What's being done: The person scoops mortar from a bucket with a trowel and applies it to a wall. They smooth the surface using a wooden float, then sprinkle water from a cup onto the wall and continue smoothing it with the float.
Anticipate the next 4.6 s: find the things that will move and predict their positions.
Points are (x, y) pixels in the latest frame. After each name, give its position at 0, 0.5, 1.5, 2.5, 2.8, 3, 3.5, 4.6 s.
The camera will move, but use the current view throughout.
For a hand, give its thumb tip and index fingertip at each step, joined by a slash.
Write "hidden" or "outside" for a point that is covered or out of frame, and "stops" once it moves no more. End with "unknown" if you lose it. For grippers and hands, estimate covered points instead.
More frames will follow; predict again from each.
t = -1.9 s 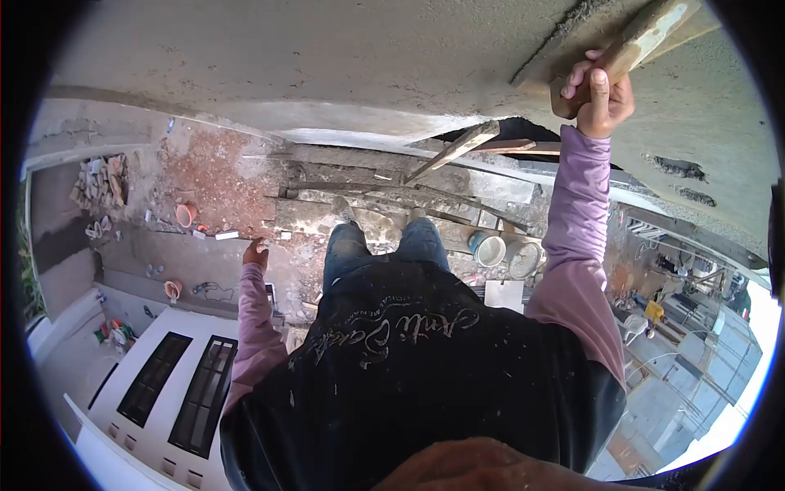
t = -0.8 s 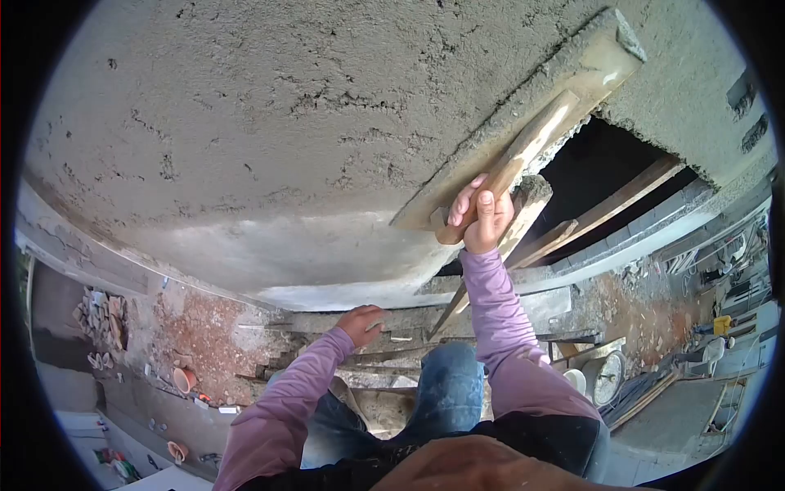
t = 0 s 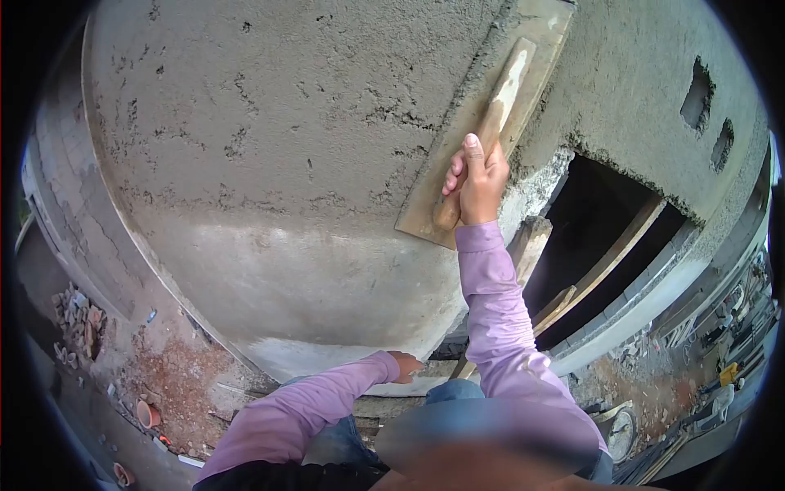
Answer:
long wooden float: (493, 113) (529, 113) outside (628, 46) (656, 12) outside (595, 79) (602, 63)
left hand: (410, 382)/(421, 368) (398, 385)/(410, 371) (396, 389)/(407, 372) (388, 373)/(395, 356) (385, 371)/(391, 356) (400, 373)/(405, 357) (408, 379)/(416, 363) (414, 385)/(423, 371)
right hand: (472, 137)/(468, 148) (524, 141)/(509, 145) outside (642, 35)/(626, 42) outside/(653, 5) unknown

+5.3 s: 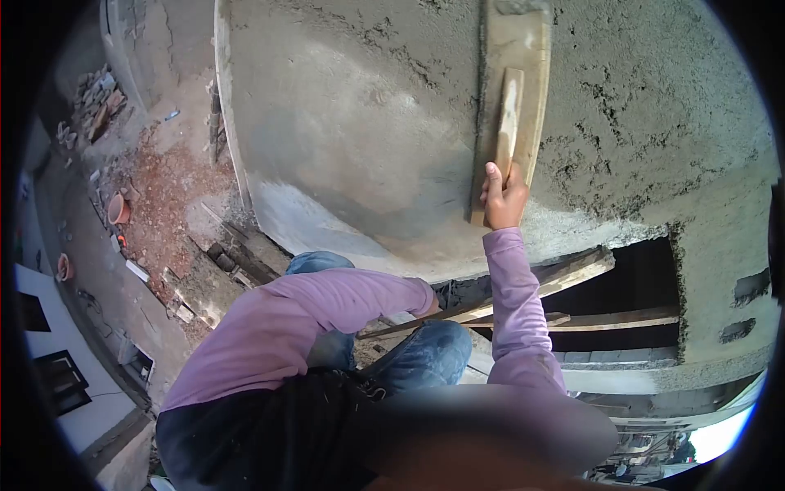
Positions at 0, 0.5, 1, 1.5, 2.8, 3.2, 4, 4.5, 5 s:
long wooden float: (512, 110) (511, 140) (337, 185) (467, 346) (478, 382) (462, 378) (441, 385) (454, 396) (453, 385)
left hand: (414, 315)/(417, 310) (386, 333)/(387, 328) (378, 330)/(378, 325) (464, 330)/(462, 335) (452, 384)/(458, 375) (462, 381)/(452, 377) (444, 387)/(442, 379) (459, 393)/(455, 398) (456, 379)/(451, 381)
right hand: (494, 166)/(496, 175) (464, 170)/(461, 170) (331, 205)/(339, 200) (422, 345)/(426, 346) (468, 378)/(461, 380) (476, 454)/(472, 457) (487, 447)/(484, 448) (496, 415)/(489, 414) (477, 448)/(475, 452)

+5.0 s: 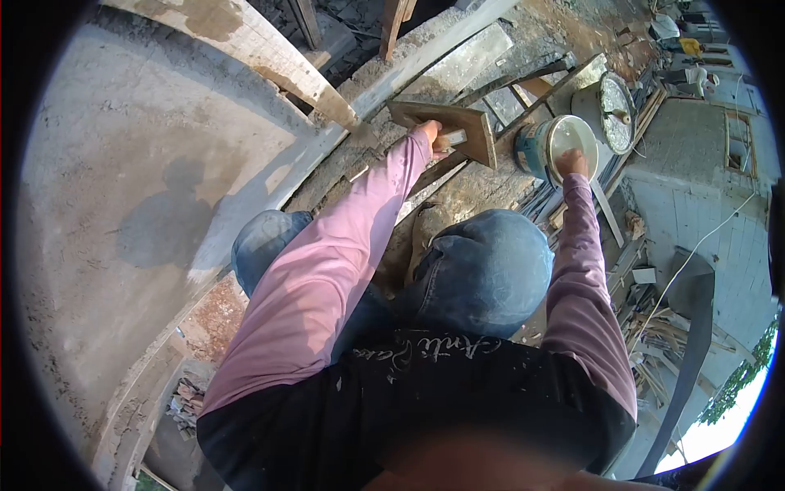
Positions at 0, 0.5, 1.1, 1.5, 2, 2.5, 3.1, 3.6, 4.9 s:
long wooden float: (446, 130) (469, 119) (433, 145) (422, 144) (405, 138) (385, 139) (398, 139) (412, 137) (397, 136)
metal trowel with wooden handle: (619, 117) (619, 117) (619, 108) (645, 136) (527, 135) (441, 100) (448, 105) (456, 111) (428, 121)
left hand: (438, 123)/(440, 129) (450, 123)/(472, 132) (420, 136)/(423, 143) (415, 136)/(411, 137) (403, 116)/(401, 125) (384, 119)/(378, 116) (394, 151)/(394, 127) (401, 154)/(407, 128) (406, 153)/(411, 150)
right hand: (561, 151)/(565, 154) (510, 122)/(508, 114) (618, 106)/(629, 105) (650, 158)/(657, 160) (520, 183)/(534, 165) (459, 143)/(459, 124) (455, 142)/(456, 118) (456, 142)/(460, 126) (466, 172)/(468, 140)

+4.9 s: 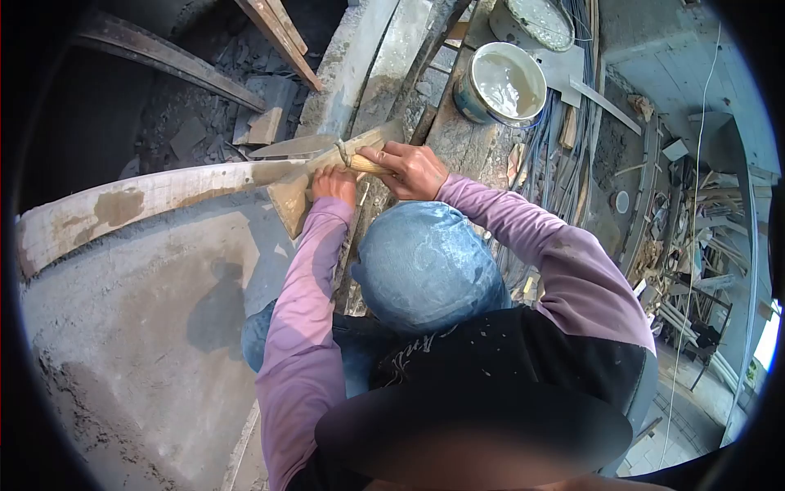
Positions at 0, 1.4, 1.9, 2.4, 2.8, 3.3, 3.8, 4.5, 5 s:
long wooden float: (331, 169) (357, 173) (313, 214) (292, 242) (272, 358) (323, 456) (432, 479) outside outside
metal trowel with wooden handle: (329, 152) (605, 20) outside outside (178, 269) (258, 447) outside (300, 463) outside
dark mortar bucket with wire handle: (534, 21) (534, 21) (499, 2) (374, 71) (323, 228) (280, 367) (329, 445) (360, 426) (360, 426)
left hand: (347, 180)/(351, 173) (334, 216)/(336, 185) (305, 249)/(298, 224) (296, 264)/(289, 239) (282, 366)/(277, 344) (342, 457)/(331, 460) (453, 469)/(454, 473) outside outside
right hand: (391, 173)/(370, 146) (598, 18)/(592, 18) outside outside (269, 257)/(264, 244) (270, 416)/(269, 415) (316, 483)/(315, 481) (309, 448)/(308, 444) outside/(264, 490)

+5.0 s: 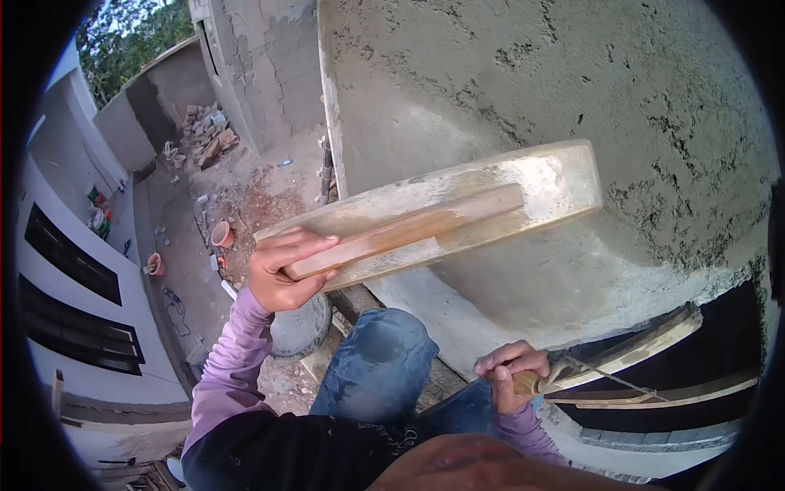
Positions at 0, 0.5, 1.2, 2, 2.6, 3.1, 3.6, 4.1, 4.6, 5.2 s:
long wooden float: (429, 218) (612, 468) outside outside outside outside outside hidden hidden hidden
metal trowel with wooden handle: (577, 371) (627, 490) outside outside outside outside outside hidden hidden hidden
clear plastic cup: hidden hidden hidden hidden hidden outside outside outside (605, 460) (444, 291)
left hand: (328, 277)/(335, 243) (586, 463)/(619, 460) (542, 382)/(558, 386) (518, 388)/(527, 393) (522, 376)/(533, 383) (513, 373)/(530, 377) (524, 379)/(537, 377) (529, 365)/(545, 362) (329, 269)/(339, 250) (277, 318)/(264, 311)
right hand: (497, 366)/(505, 365) (601, 465)/(597, 467) outside outside outside outside outside (551, 465)/(561, 463) (583, 452)/(593, 453) (441, 310)/(450, 289)

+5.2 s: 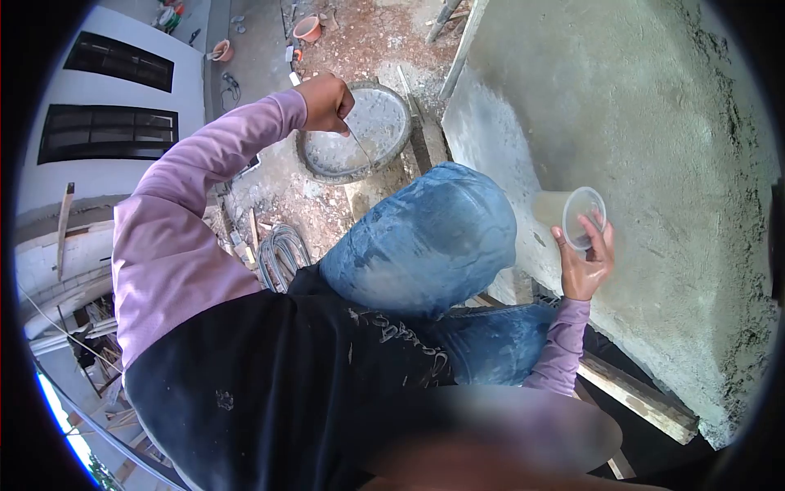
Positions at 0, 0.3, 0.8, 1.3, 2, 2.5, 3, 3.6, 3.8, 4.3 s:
dark mortar bucket with wire handle: (355, 131) (357, 125) (364, 120) (359, 119) (362, 137) (374, 138) (374, 138) (374, 138) (374, 138) hidden
clear plastic cup: (573, 215) (527, 175) (429, 86) (423, 82) (384, 91) (365, 81) (383, 77) (405, 80) (465, 102) (606, 388)
left hand: (342, 134)/(328, 120) (359, 92)/(341, 97) (306, 82)/(310, 87) (356, 82)/(364, 81) (303, 113)/(306, 114) (371, 102)/(372, 101) (377, 98)/(379, 108) (363, 61)/(361, 62) (385, 77)/(384, 76) (531, 221)/(532, 222)
right hand: (556, 233)/(581, 218) (510, 192)/(530, 170) (424, 108)/(447, 103) (417, 104)/(444, 99) (389, 108)/(404, 100) (378, 96)/(386, 82) (394, 90)/(402, 80) (409, 99)/(428, 93) (459, 123)/(480, 123) (589, 388)/(591, 399)

